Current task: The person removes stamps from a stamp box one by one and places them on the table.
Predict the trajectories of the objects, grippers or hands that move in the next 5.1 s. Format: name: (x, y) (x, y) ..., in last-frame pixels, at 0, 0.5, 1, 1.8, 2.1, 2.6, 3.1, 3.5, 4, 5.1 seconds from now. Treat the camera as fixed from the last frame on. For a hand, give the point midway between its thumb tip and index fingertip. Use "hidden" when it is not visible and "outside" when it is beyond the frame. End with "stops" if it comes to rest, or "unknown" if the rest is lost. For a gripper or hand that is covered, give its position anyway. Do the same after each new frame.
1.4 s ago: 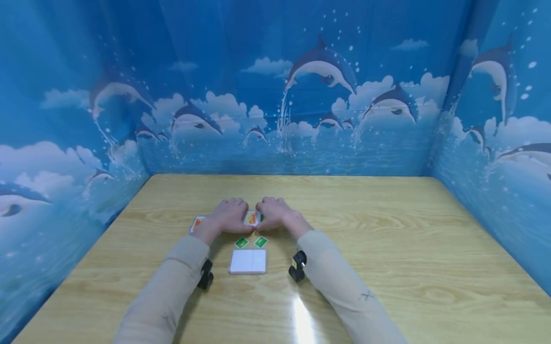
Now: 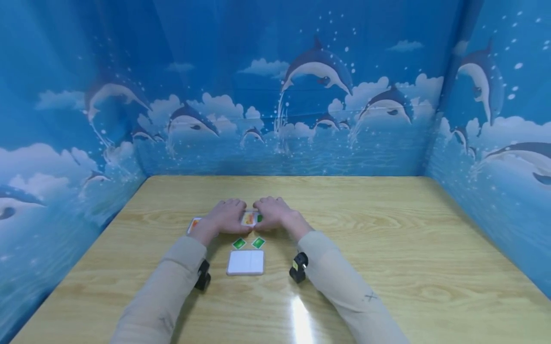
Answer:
clear plastic box lid: (253, 216) (254, 215) (260, 211) (286, 211) (294, 213) (299, 218) (299, 221) stops
right hand: (252, 217) (254, 217) (261, 214) (285, 212) (294, 215) (298, 219) (299, 223) (296, 221) (283, 208) (261, 209)

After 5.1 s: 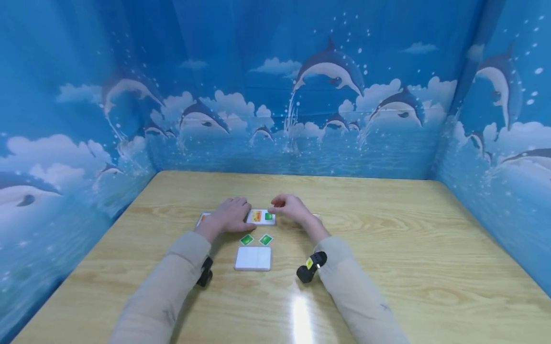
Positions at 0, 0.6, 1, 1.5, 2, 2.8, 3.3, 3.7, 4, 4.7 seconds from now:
green stamp: (269, 217) (269, 216) (270, 214) (270, 213) (270, 212) (270, 211) (270, 210) (271, 211) (273, 211) (281, 204)
right hand: (269, 207) (269, 215) (269, 214) (269, 213) (270, 213) (269, 211) (271, 211) (272, 210) (276, 209) (284, 203)

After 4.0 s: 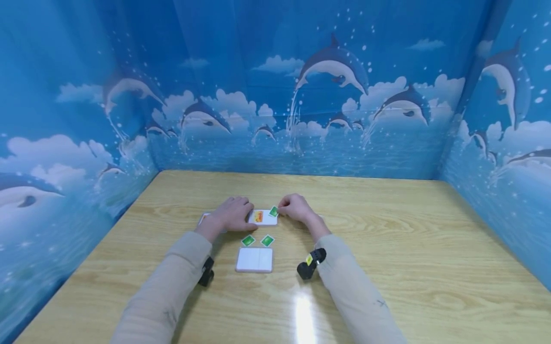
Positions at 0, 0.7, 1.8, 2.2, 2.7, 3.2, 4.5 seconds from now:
right hand: (278, 210) (286, 204) (289, 206) (287, 203) (269, 203) (260, 210) (260, 213)

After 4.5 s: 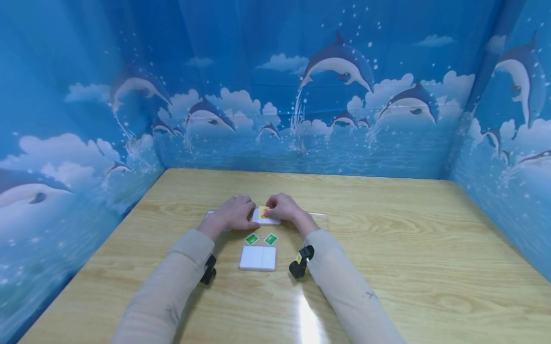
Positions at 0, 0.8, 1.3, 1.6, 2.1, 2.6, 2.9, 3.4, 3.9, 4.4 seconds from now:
orange and yellow stamp: (263, 212) (263, 210) (266, 207) (269, 205) (271, 200) (273, 196) (273, 198) (274, 200) stops
right hand: (264, 211) (269, 209) (272, 206) (273, 204) (277, 199) (279, 197) stops

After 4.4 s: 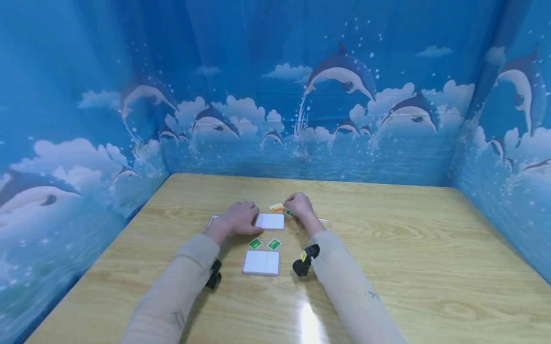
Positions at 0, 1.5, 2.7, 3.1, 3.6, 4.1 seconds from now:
clear plastic box lid: (316, 226) (316, 226) (314, 226) (313, 225) (308, 216) (299, 213)
left hand: (260, 223) (287, 213) (308, 226) (307, 227) (299, 219) (291, 215)
right hand: (285, 205) (308, 206) (320, 227) (319, 224) (313, 216) (305, 213)

